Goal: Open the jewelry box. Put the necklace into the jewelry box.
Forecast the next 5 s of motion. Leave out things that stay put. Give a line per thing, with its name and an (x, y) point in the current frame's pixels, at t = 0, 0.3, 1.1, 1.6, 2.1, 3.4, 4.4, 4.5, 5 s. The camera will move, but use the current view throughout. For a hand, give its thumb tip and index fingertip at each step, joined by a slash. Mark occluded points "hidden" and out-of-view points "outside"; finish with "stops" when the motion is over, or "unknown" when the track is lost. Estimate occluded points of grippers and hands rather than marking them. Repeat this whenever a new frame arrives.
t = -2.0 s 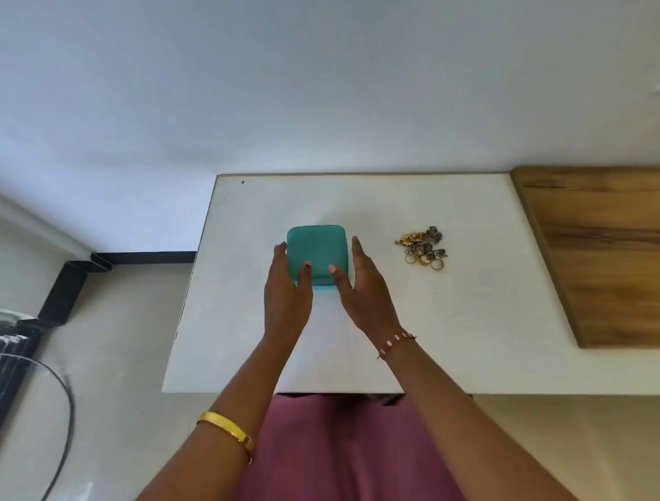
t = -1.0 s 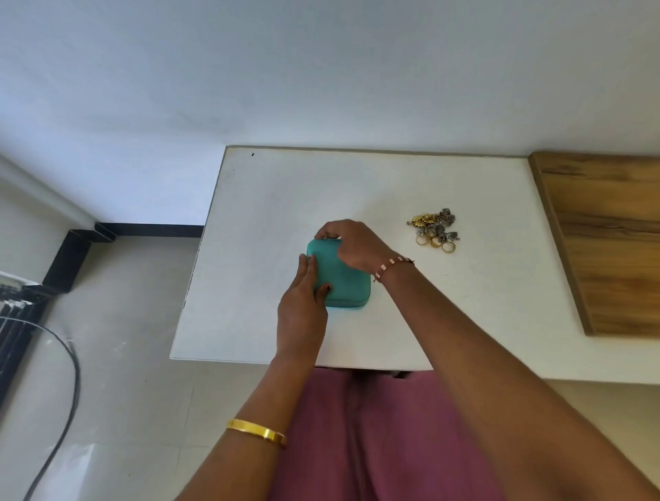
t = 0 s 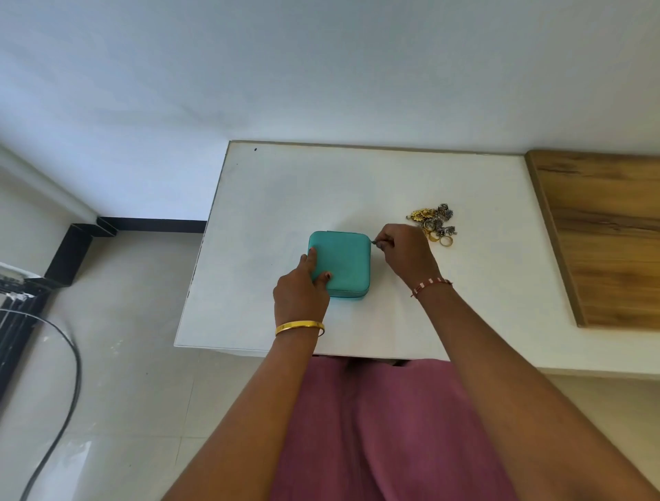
left hand: (322, 268)/(308, 243) (323, 270)/(311, 245) (322, 274)/(314, 257) (348, 305)/(345, 309) (327, 307)/(325, 311) (301, 287)/(300, 258) (314, 300)/(312, 275) stops
right hand: (385, 243)/(378, 244) (384, 300)/(378, 303) (371, 285)/(371, 275) (350, 286)/(354, 265) (351, 299)/(354, 264) (356, 308)/(357, 275) (367, 188)/(371, 215) (366, 189)/(369, 219) (385, 227)/(382, 236)

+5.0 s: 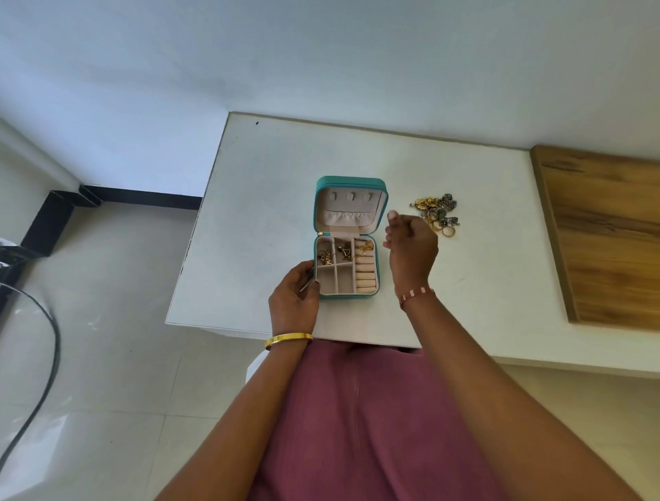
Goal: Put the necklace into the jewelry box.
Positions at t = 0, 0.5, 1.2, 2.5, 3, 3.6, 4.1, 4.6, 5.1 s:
thin gold necklace with round pendant: (365, 246) (363, 250) (378, 250) (428, 293) (426, 293) (430, 290) stops
dark chain necklace with small pendant: (344, 251) (344, 251) (344, 251) (344, 251) (344, 251) (342, 250) (342, 251) (364, 258) (400, 285)
left hand: (314, 282)/(313, 260) (307, 282)/(309, 262) (322, 284)/(328, 262) (403, 291)/(414, 293) (389, 294)/(389, 279) (315, 284)/(317, 261) (318, 286)/(319, 263) (350, 286)/(346, 257) (367, 289)/(383, 294)
right hand: (391, 212)/(387, 222) (370, 246)/(367, 242) (380, 247)/(376, 248) (443, 279)/(439, 278) (447, 274)/(438, 266) (352, 242)/(351, 236) (344, 245)/(344, 243) (366, 266)/(363, 257) (430, 287)/(426, 279)

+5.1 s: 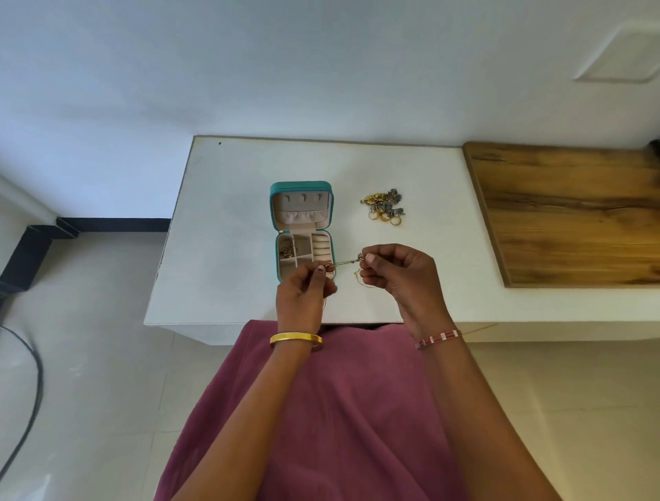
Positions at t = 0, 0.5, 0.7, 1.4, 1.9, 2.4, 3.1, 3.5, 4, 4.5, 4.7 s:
dark chain necklace with small pendant: (345, 262) (377, 279) (381, 281) (362, 282) stops
rose-gold necklace with ornate pendant: (287, 251) (287, 251) (287, 251) (287, 251) (288, 253) (293, 251) (303, 249) (351, 260) (376, 283) (379, 284) (374, 286)
left hand: (318, 269)/(330, 270) (355, 274)/(365, 279) (366, 271)/(376, 268) (322, 267)/(335, 254) (272, 274)/(269, 255) (281, 279)/(273, 256) (295, 267)/(292, 238) (337, 272)/(343, 265) (360, 294)/(369, 289) (354, 283)/(357, 272) (331, 277)/(338, 266)
right hand: (368, 260)/(362, 252) (401, 280)/(398, 271) (395, 287)/(391, 276) (381, 274)/(373, 264) (290, 246)/(286, 238) (287, 227)/(287, 229) (306, 232)/(306, 231) (361, 243)/(357, 238) (397, 277)/(395, 269) (402, 282)/(395, 273) (384, 274)/(378, 266)

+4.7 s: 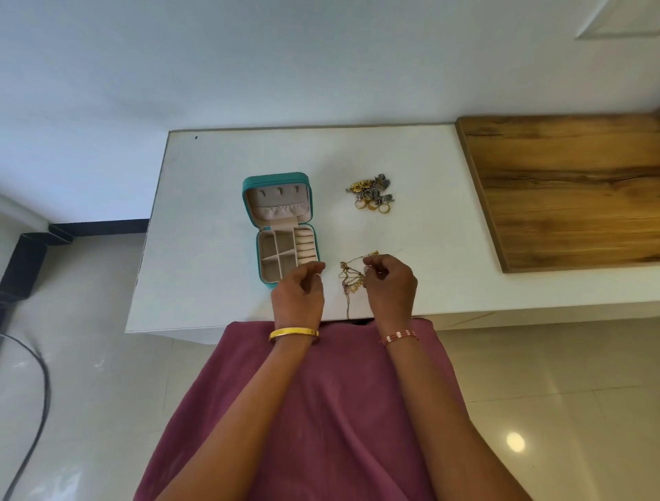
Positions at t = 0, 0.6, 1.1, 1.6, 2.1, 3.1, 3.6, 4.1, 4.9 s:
teal jewelry box: (284, 233) (270, 233) (223, 231) stops
thin gold necklace with round pendant: (359, 258) (359, 258) (359, 258) (359, 258) (359, 258) (364, 258) (358, 240) (356, 199) (355, 221)
left hand: (313, 274)/(320, 262) (265, 282)/(268, 260) (219, 272)/(217, 254) (220, 268)/(223, 248) (239, 268)/(241, 247) (330, 299)/(340, 280) (333, 286)/(341, 266) (340, 235)/(343, 214) (334, 215)/(353, 215)
right hand: (371, 268)/(364, 259) (301, 265)/(304, 252) (252, 265)/(259, 256) (250, 267)/(260, 255) (279, 255)/(288, 242) (379, 258)/(379, 256) (368, 214)/(365, 212) (368, 156)/(362, 151) (350, 185)/(347, 186)

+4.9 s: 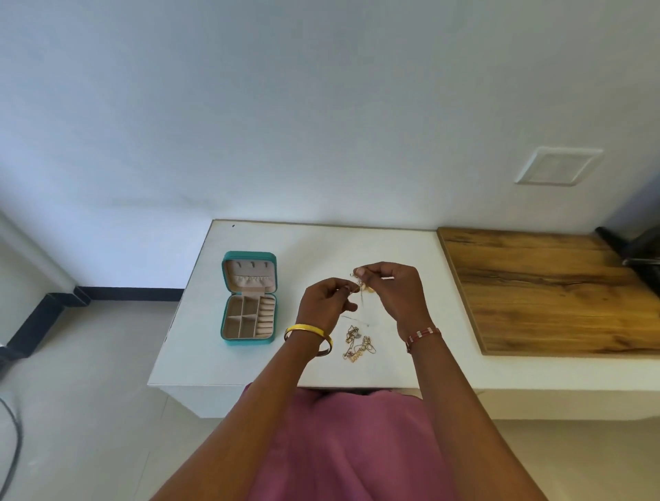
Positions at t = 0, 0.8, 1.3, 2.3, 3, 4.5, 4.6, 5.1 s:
thin gold necklace with round pendant: (361, 295) (340, 334) (337, 365) (326, 347) (327, 346) (315, 293) stops
left hand: (345, 290)/(359, 290) (325, 291)/(346, 286) (342, 300)/(346, 310) (272, 294)/(283, 303) (260, 327)/(266, 334) (300, 332)/(300, 331) (301, 332)/(301, 333) (299, 338)/(300, 335)
right hand: (358, 269)/(356, 270) (340, 282)/(333, 286) (341, 295)/(337, 298) (406, 303)/(406, 324) (386, 309)/(380, 308) (321, 270)/(323, 269) stops

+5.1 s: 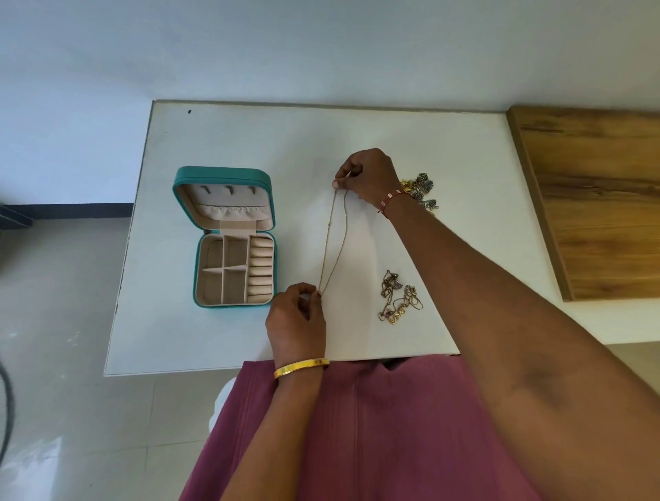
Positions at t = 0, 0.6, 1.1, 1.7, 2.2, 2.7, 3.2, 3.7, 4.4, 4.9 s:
rose-gold necklace with ornate pendant: (400, 306) (400, 306) (396, 305) (418, 303) (463, 301) (560, 362) (603, 480) outside outside (405, 362)
left hand: (314, 293)/(315, 287) (352, 324)/(363, 318) (347, 327)/(360, 321) (347, 326)/(361, 321) (377, 316)/(400, 311) (559, 267)/(585, 222) (612, 361)/(652, 350) (579, 447)/outside (547, 499)/outside (232, 343)/(249, 338)
right hand: (334, 186)/(340, 179) (406, 293)/(403, 291) (400, 310)/(394, 304) (441, 274)/(435, 278) (505, 230)/(496, 246) outside unknown

